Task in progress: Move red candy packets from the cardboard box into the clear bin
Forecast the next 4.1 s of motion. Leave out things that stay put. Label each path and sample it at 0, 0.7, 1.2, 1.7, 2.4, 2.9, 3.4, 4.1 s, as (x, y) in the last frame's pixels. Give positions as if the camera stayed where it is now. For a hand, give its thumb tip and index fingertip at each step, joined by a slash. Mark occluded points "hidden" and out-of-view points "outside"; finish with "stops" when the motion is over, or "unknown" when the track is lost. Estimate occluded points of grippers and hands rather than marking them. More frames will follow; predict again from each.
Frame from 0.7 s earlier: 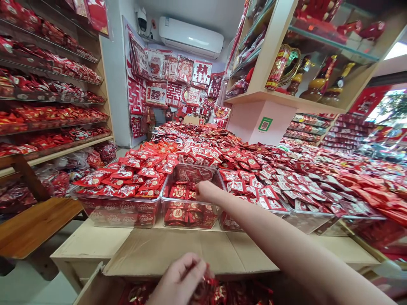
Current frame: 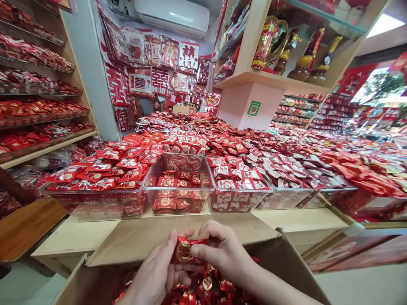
red candy packet with gold print: (188, 251) (205, 291) hidden hidden hidden hidden hidden hidden
red candy packet with gold emblem: hidden hidden hidden (196, 280) (201, 273) (198, 192) hidden hidden
left hand: (181, 231)/(192, 230) outside outside (197, 303)/(200, 295) (199, 259)/(196, 251) unknown
right hand: (190, 252)/(196, 252) (207, 279)/(203, 279) outside/(189, 289) (199, 269)/(192, 272) (215, 274)/(208, 267) (206, 208)/(206, 200) (168, 204)/(169, 195) (165, 204)/(167, 198)

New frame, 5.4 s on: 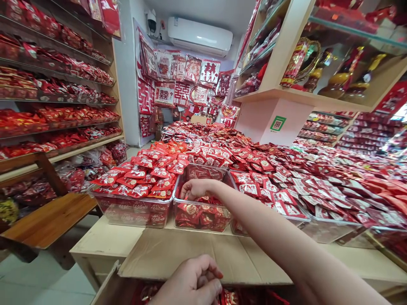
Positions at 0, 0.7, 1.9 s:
left hand: (220, 285)/(222, 282) (223, 287)/(222, 284) (229, 282)/(222, 284)

